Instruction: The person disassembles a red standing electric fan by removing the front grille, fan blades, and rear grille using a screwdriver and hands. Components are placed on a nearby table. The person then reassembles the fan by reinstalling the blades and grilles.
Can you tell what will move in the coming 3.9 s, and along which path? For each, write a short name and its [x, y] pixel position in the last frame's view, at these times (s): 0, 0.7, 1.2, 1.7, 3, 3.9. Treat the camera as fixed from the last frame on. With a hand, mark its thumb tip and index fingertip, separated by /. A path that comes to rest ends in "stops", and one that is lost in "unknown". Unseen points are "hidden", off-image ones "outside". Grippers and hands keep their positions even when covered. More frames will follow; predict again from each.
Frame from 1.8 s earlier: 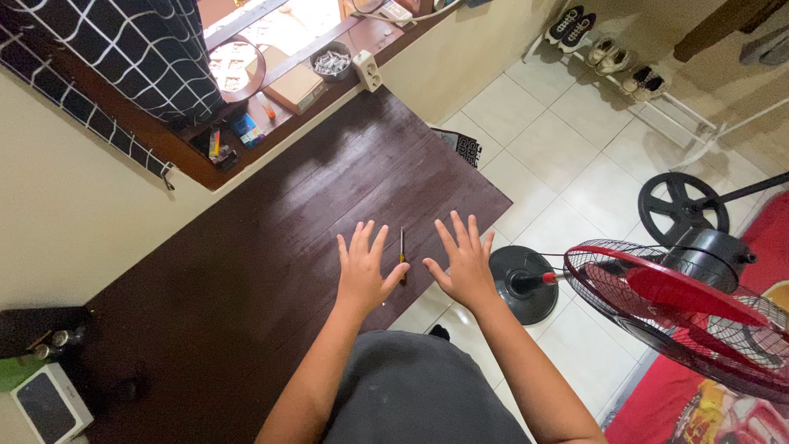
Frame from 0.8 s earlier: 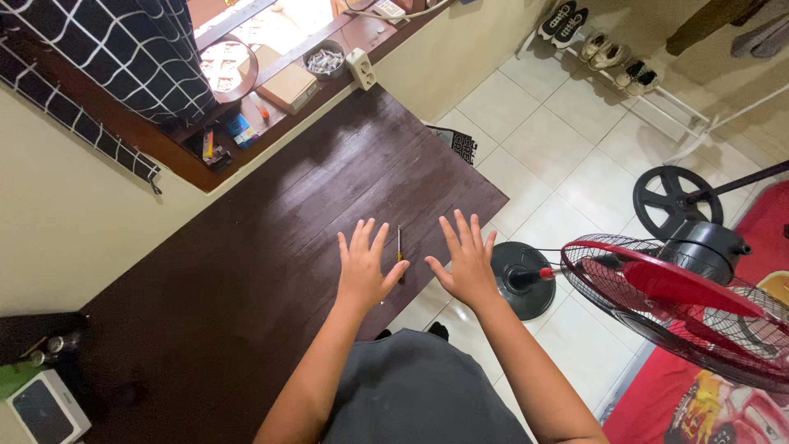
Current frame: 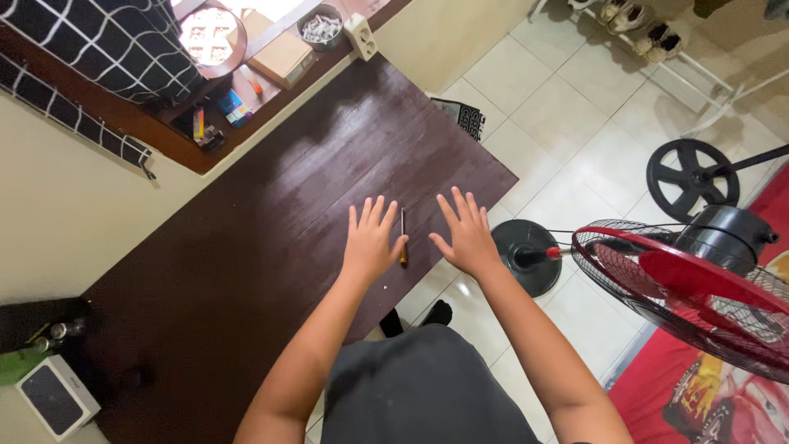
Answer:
yellow-handled screwdriver: [403, 239] [396, 223] [443, 222] [577, 303] outside outside
left hand: [405, 239]/[393, 203] [406, 240]/[389, 237] [440, 240]/[436, 235] [564, 323]/[569, 310] outside [784, 304]/outside
right hand: [432, 239]/[441, 197] [438, 256]/[443, 225] [443, 256]/[457, 229] [557, 310]/[555, 296] outside outside

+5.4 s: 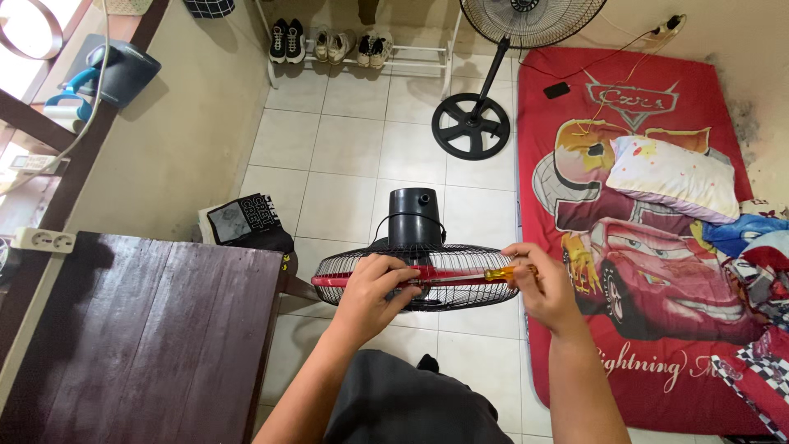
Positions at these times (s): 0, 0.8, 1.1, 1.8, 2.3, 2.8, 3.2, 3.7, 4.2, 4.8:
right hand: [516, 267]/[507, 257] [506, 284]/[504, 273] [507, 292]/[510, 263] [494, 280]/[493, 275] [505, 268]/[496, 263] [498, 275]/[498, 271] [492, 289]/[496, 275] [510, 267]/[504, 257] [504, 289]/[506, 270] [506, 266]/[509, 289]

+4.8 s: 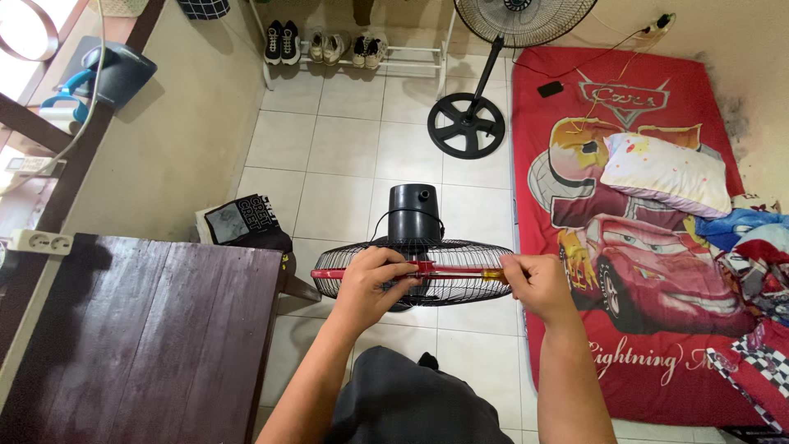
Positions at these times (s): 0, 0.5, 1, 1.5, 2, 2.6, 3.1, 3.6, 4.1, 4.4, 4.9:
right hand: [505, 258]/[508, 280] [496, 286]/[503, 274] [512, 246]/[506, 279] [501, 272]/[504, 263] [522, 248]/[505, 273] [508, 270]/[508, 270] [512, 274]/[511, 248] [511, 260]/[507, 274] [507, 286]/[509, 275] [523, 255]/[506, 246] [512, 283]/[512, 253]

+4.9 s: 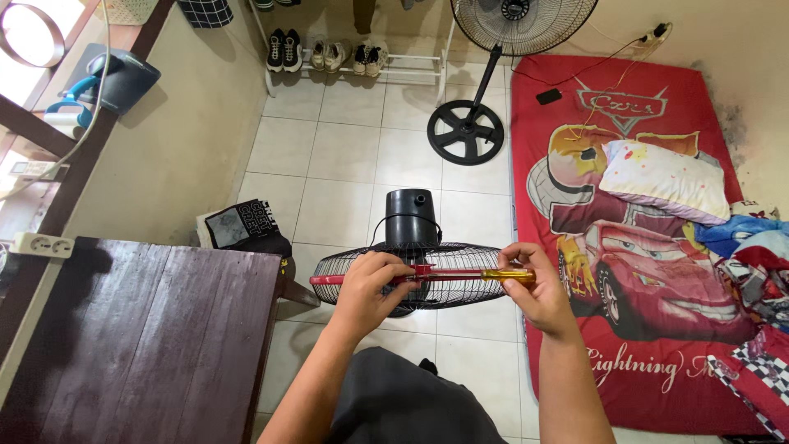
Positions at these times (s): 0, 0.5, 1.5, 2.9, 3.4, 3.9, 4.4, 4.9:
yellow-handled screwdriver: [476, 275] [473, 279] [471, 272] [281, 361] [231, 320] [237, 283] [235, 283] [227, 283]
left hand: [415, 286]/[410, 274] [412, 283]/[407, 271] [408, 285]/[404, 268] [233, 439]/[213, 432] [165, 408]/[144, 399] [195, 323]/[165, 311] [212, 315]/[185, 301] [205, 324]/[178, 305]
right hand: [507, 283]/[506, 254] [495, 290]/[491, 274] [456, 299]/[484, 265] [275, 392]/[268, 386] [212, 349]/[209, 336] [221, 288]/[221, 281] [217, 285]/[218, 278] [215, 291]/[212, 275]

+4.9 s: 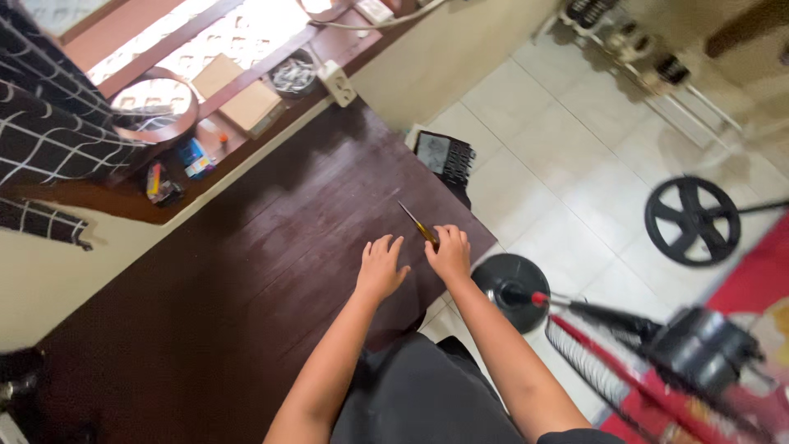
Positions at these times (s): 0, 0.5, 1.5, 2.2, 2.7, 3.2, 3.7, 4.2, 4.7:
black wire front fan grille: [610, 388] [610, 388] [610, 388] [615, 377] [618, 380] [626, 387] [639, 395] [645, 402] [638, 413]
left hand: [407, 271]/[399, 237] [474, 347]/[488, 313] outside/[737, 422] [690, 442]/[746, 422] [715, 428]/[751, 418] [713, 424]/[751, 412] [713, 433]/[751, 417] [714, 431]/[751, 414] [705, 421]/[741, 397]
right hand: [428, 244]/[436, 229] [505, 360]/[512, 347] outside outside outside outside outside outside outside

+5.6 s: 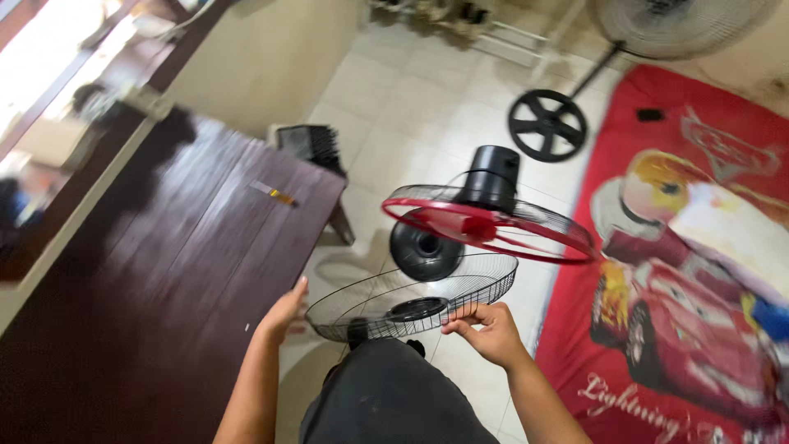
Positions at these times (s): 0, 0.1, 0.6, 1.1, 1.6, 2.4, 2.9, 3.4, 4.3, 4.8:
black wire front fan grille: [415, 307] [401, 322] [271, 347] [94, 405] outside outside [24, 440] hidden hidden hidden
red plastic fan rim ring: [489, 231] [489, 231] [489, 231] [489, 231] [489, 231] [489, 231] [489, 231] [489, 231] [448, 228] [446, 228]
left hand: [303, 279]/[307, 289] [294, 309]/[306, 326] [225, 415]/[223, 398] outside outside outside [107, 385]/[77, 374] [309, 288]/[306, 264] [406, 202]/[413, 187] [411, 201]/[417, 190]
right hand: [451, 323]/[451, 323] [441, 335]/[441, 333] [375, 303]/[361, 294] [215, 308]/[206, 291] [141, 355]/[129, 335] [130, 355]/[118, 333] [219, 308]/[214, 284] [395, 291]/[397, 270] [500, 229]/[502, 212] [501, 228]/[508, 218]

